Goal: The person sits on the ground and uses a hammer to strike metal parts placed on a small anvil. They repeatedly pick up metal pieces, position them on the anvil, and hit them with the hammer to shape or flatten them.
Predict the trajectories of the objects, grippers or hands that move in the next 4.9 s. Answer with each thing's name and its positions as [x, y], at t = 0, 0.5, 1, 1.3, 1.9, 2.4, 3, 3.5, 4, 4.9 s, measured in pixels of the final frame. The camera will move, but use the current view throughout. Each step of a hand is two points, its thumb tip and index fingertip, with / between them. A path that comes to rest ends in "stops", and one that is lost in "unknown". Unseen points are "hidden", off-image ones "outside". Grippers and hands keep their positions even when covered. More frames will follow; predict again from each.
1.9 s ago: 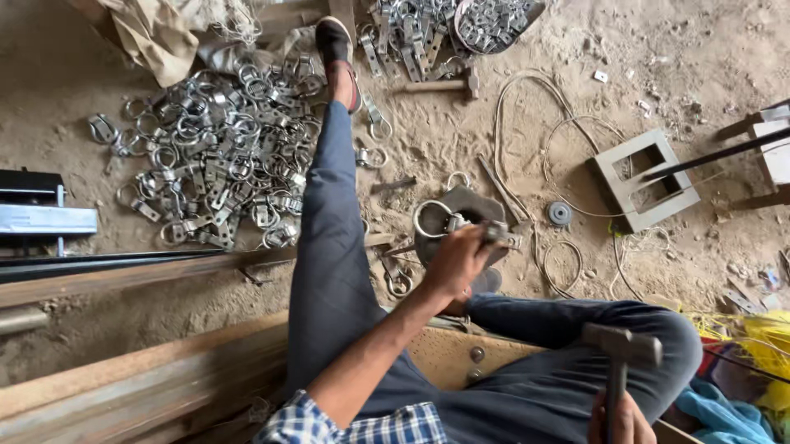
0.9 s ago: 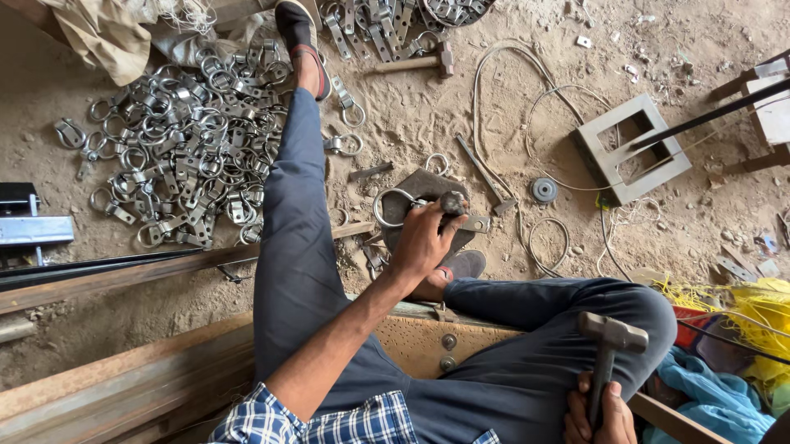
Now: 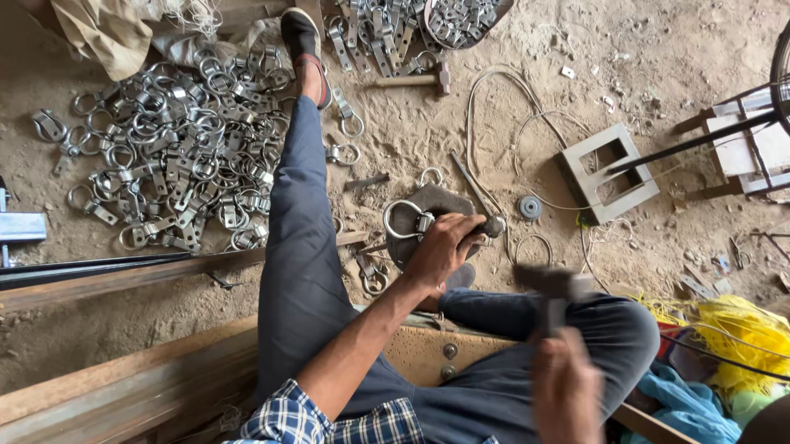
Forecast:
dark-handled steel hammer: [554, 306] [543, 282] [593, 351] [591, 346] [577, 343] [738, 355] [558, 329] [543, 326] stops
steel punch: [485, 229] [479, 235] [462, 205] [464, 210] [492, 214] [485, 214] [398, 188] [359, 196] [372, 197] [364, 196]
metal strap bracket with ring: [423, 222] [423, 231] [477, 230] [477, 229] [437, 215] [425, 211] [435, 221] stops
left hand: [486, 236]/[487, 218] [484, 242]/[484, 218] [480, 217]/[480, 206] [484, 222]/[484, 209] [495, 224]/[492, 210] [483, 219]/[485, 204] [408, 202]/[419, 206] [393, 210]/[383, 202] [401, 217]/[387, 207] [385, 203]/[376, 218]
right hand: [536, 346]/[519, 353] [548, 312]/[534, 331] [601, 378]/[563, 377] [600, 367]/[563, 373] [578, 367]/[553, 372] [706, 324]/[659, 328] [568, 362]/[542, 364] [544, 347]/[534, 355] stops

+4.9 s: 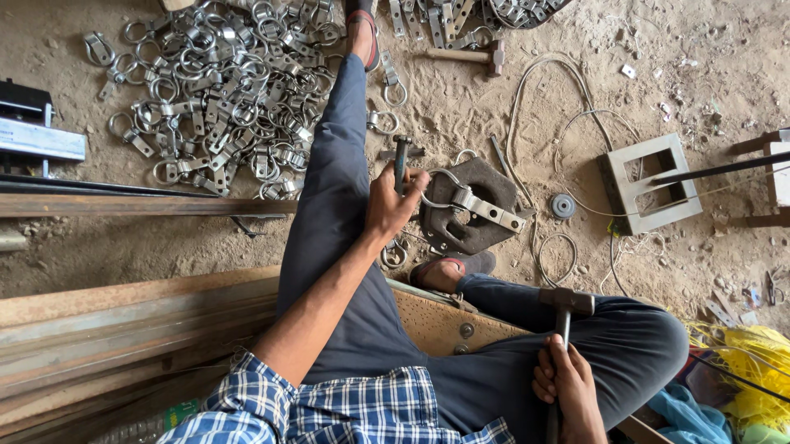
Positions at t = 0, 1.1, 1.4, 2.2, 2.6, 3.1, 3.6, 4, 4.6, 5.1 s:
dark-handled steel hammer: [563, 322] [566, 318] [563, 319] [539, 289] [576, 370] [590, 369] [569, 341] [742, 411] [575, 334] [590, 336]
steel punch: [400, 163] [494, 204] [504, 206] [506, 219] [485, 208] [489, 196] [513, 217] [513, 210] [494, 182] [519, 159]
metal strap bracket with ring: [470, 201] [463, 191] [458, 190] [464, 192] [462, 187] [469, 186] [460, 193] [456, 186] [464, 182] [474, 206]
left hand: [420, 173]/[408, 187] [505, 220]/[504, 209] [506, 224]/[504, 211] [506, 227]/[513, 203] [499, 210]/[507, 200] [508, 211]/[510, 201] [511, 226]/[516, 208] [507, 220]/[512, 203] [505, 196]/[507, 194] [513, 168]/[500, 168]
right hand: [556, 337]/[542, 344] [557, 336]/[545, 349] [564, 337]/[539, 345] [538, 333]/[534, 319] [576, 406]/[558, 391] [594, 403]/[560, 389] [560, 363]/[544, 366] [701, 341]/[670, 334] [560, 384]/[572, 369] [584, 359]/[559, 365]

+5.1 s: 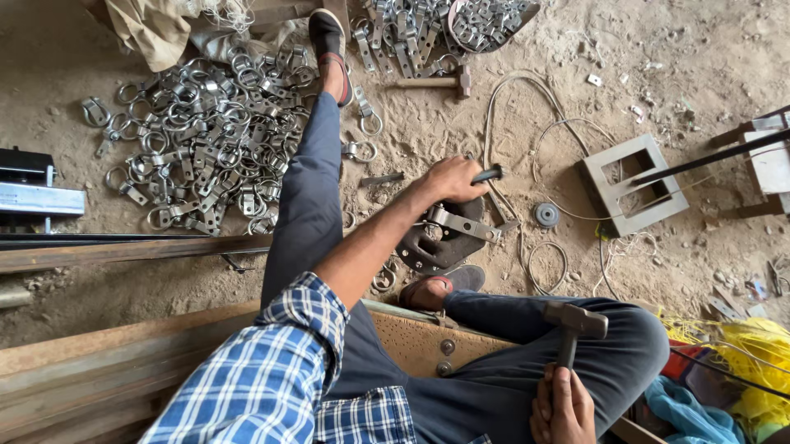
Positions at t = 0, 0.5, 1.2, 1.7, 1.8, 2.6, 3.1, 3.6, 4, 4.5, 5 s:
dark-handled steel hammer: [569, 342] [567, 339] [559, 346] [547, 337] [547, 338] [568, 339] [562, 339] [554, 262] [479, 279] [556, 348] [524, 335]
steel punch: [486, 175] [486, 181] [381, 192] [491, 189] [510, 222] [373, 198] [397, 203] [422, 212] [405, 222] [379, 200] [397, 201]
metal strap bracket with ring: [447, 220] [447, 220] [433, 237] [428, 227] [432, 232] [444, 228] [441, 231] [448, 235] [442, 237] [441, 227] [443, 229]
left hand: [481, 184]/[470, 185] [472, 192]/[466, 192] [402, 221]/[380, 198] [469, 192]/[470, 192] [492, 224]/[484, 224] [391, 212]/[392, 204] [409, 213]/[408, 208] [419, 225]/[417, 206] [410, 228]/[410, 216] [394, 207]/[399, 203] [409, 211]/[409, 200]
right hand: [565, 365]/[543, 374] [563, 365]/[540, 370] [557, 370]/[544, 364] [546, 380]/[540, 366] [545, 383]/[539, 366] [562, 369]/[547, 366] [563, 367]/[541, 369] [518, 313]/[509, 325] [478, 313]/[482, 311] [561, 381]/[541, 385] [533, 366]/[515, 376]

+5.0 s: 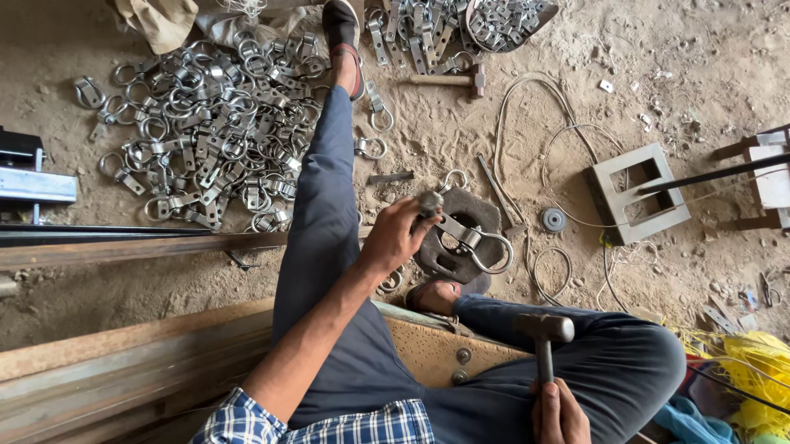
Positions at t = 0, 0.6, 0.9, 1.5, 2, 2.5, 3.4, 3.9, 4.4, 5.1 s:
dark-handled steel hammer: [543, 349] [724, 387] [498, 279] [564, 358] [546, 352] [720, 297] [560, 385] [558, 373] [551, 368] [551, 375]
steel punch: [426, 207] [442, 220] [460, 230] [417, 203] [430, 203] [454, 215] [475, 146] [458, 160] [473, 177] [490, 192]
metal strap bracket with ring: [467, 237] [464, 242] [477, 235] [470, 235] [468, 234] [477, 239] [479, 249] stops
dark hexagonal anvil block: [457, 236] [457, 236] [457, 236] [457, 236] [457, 236] [457, 236] [457, 236] [457, 236] [465, 252] [474, 251]
left hand: [439, 219]/[437, 206] [443, 232]/[440, 213] [441, 245]/[445, 223] [436, 210]/[437, 203] [444, 217]/[441, 208] [455, 227]/[452, 208] [470, 158]/[470, 174] [455, 170]/[455, 182] [481, 220]/[462, 200] [486, 236]/[502, 208]
right hand: [553, 382]/[532, 391] [556, 342]/[554, 330] [501, 327]/[495, 315] [570, 386]/[548, 380] [560, 387]/[535, 390] [639, 360]/[637, 353] [561, 411]/[539, 412] [557, 405]/[536, 410] [549, 403]/[531, 410] [551, 410]/[537, 408]

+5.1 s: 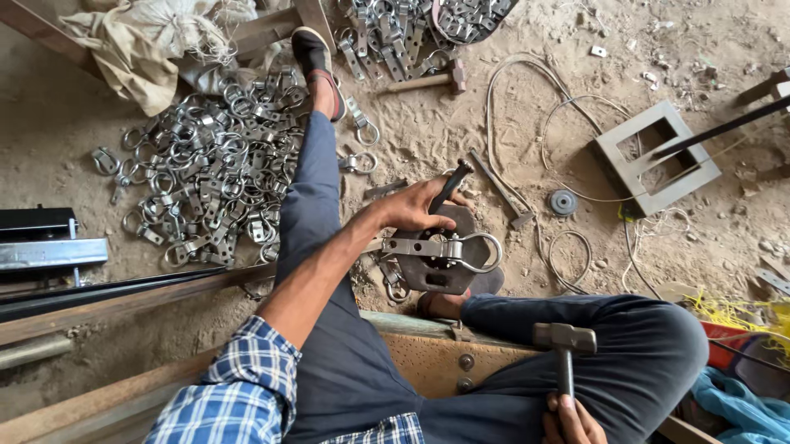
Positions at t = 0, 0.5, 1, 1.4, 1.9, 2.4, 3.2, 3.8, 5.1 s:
steel punch: [449, 186] [451, 179] [464, 153] [320, 213] [330, 242] [348, 239] [372, 244] [362, 228] [458, 220]
metal strap bracket with ring: [444, 249] [444, 249] [426, 232] [394, 243] [387, 246] [401, 243] [430, 257] [442, 239] [470, 232]
left hand: [452, 231]/[466, 200] [459, 227]/[460, 187] [463, 190]/[457, 169] [349, 217]/[336, 218] [356, 244]/[349, 248] [380, 246]/[377, 257] [390, 249]/[383, 263] [375, 235]/[377, 240] [478, 228]/[468, 217]
right hand: [569, 395]/[554, 395] [554, 389]/[542, 387] [549, 383]/[538, 372] [551, 384]/[543, 377] [559, 373]/[548, 367] [550, 374]/[541, 381] [562, 389]/[547, 395] [560, 388]/[544, 401] [559, 381]/[538, 399]

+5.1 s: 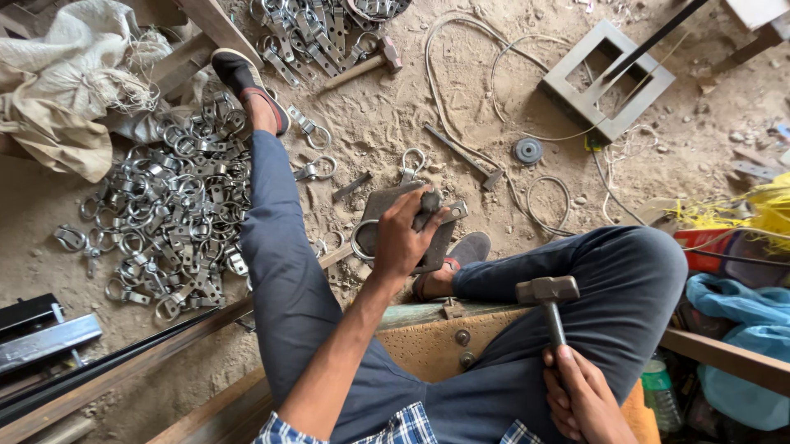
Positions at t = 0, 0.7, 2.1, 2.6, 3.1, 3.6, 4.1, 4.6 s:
dark-handled steel hammer: [553, 314] [542, 257] [597, 321] [524, 303] [515, 266] [613, 332] [601, 324] [578, 268]
steel punch: [426, 208] [449, 219] [427, 230] [456, 232] [454, 242] [413, 217] [424, 212] [444, 216]
metal strap bracket with ring: [442, 216] [386, 241] [403, 230] [396, 234] stops
left hand: [447, 211]/[436, 202] [454, 226]/[451, 205] [451, 235]/[448, 219] [458, 239]/[457, 221] [459, 247]/[461, 229] [436, 224]/[434, 213] [444, 219]/[439, 207] [448, 224]/[443, 209]
right hand: [561, 344]/[545, 365] [551, 320]/[543, 333] [620, 358]/[579, 360] [528, 339]/[528, 338] [526, 309]/[531, 301] [632, 380]/[614, 361] [616, 363]/[584, 363] [560, 334]/[566, 322]

